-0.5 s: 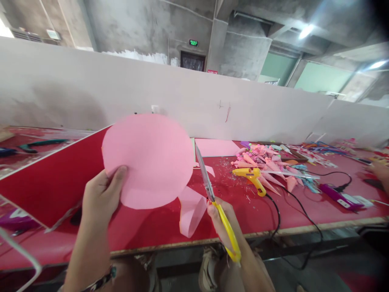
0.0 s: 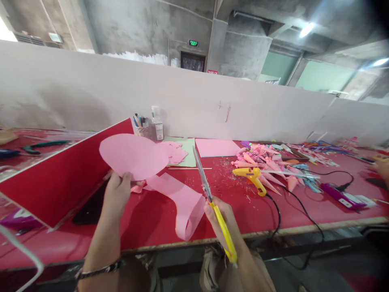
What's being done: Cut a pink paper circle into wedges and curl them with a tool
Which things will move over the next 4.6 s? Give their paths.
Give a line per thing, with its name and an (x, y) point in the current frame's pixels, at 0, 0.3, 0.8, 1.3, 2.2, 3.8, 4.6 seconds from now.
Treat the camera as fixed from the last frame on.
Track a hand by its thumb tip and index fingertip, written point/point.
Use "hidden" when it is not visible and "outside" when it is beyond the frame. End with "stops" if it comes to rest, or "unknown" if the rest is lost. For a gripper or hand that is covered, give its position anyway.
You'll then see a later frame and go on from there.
yellow and red scissors: (212, 204) (213, 203) (219, 190) (219, 191) (227, 192) stops
pink paper circle: (141, 158) (138, 156) (126, 150) (131, 146) (111, 167) (177, 184) (177, 184)
curved pink paper offcut: (181, 199) (181, 199) (181, 199) (181, 199) (204, 173) (180, 248) (154, 218)
right hand: (202, 206)/(209, 215) (203, 204)/(210, 214) (219, 194)/(224, 193) (219, 191)/(221, 190) (226, 146)/(215, 140) (195, 210)/(194, 198) (247, 174)/(245, 185)

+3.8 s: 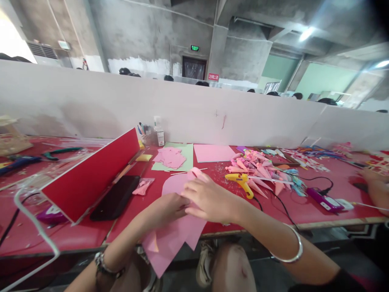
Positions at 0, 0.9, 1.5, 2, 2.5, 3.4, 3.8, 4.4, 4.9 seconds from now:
curved pink paper offcut: (173, 235) (156, 216) (160, 225) (161, 203) (157, 191) (152, 185) (160, 180) stops
torn pink paper piece: hidden (226, 206) (187, 212) (181, 199) (174, 185) (189, 183) (184, 202) (163, 220) (160, 210)
right hand: (186, 209)/(186, 200) (224, 183)/(223, 191) (183, 185)/(184, 187) (184, 175)/(182, 173) (189, 181)/(188, 188) (200, 167)/(195, 169) (181, 180)/(180, 183) (180, 202)/(186, 208) (178, 189)/(182, 200)

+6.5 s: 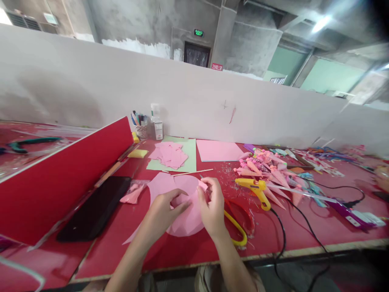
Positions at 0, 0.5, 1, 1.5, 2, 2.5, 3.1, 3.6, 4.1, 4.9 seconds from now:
torn pink paper piece: (188, 207) (184, 205) (178, 211) (183, 202) (184, 202) (184, 219) (189, 202) (180, 196) (180, 196) (181, 200)
left hand: (190, 201)/(188, 201) (182, 204)/(180, 213) (176, 194)/(172, 206) (182, 191)/(183, 195) (185, 194)/(182, 205) (181, 191)/(171, 206) (189, 195)/(189, 205) (173, 154)/(171, 158) (179, 163)/(179, 158) (171, 204)/(173, 183)
right hand: (204, 188)/(202, 182) (187, 205)/(186, 208) (194, 202)/(192, 210) (193, 191)/(191, 195) (191, 195)/(189, 190) (190, 208)/(201, 223) (196, 193)/(194, 194) (200, 193)/(196, 191) (195, 199)/(188, 198) (179, 216)/(186, 195)

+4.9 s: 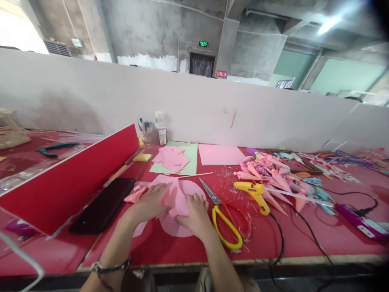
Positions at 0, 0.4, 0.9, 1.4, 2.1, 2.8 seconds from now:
torn pink paper piece: (177, 200) (177, 199) (176, 205) (179, 210) (177, 203) (170, 208)
left hand: (169, 204)/(172, 184) (173, 204)/(179, 193) (179, 203)/(173, 213) (160, 180)/(161, 187) (178, 192)/(179, 200) (174, 186)/(167, 199)
right hand: (176, 216)/(184, 197) (185, 202)/(181, 202) (182, 202)/(180, 206) (196, 192)/(192, 197) (183, 197)/(183, 191) (192, 198)/(192, 207)

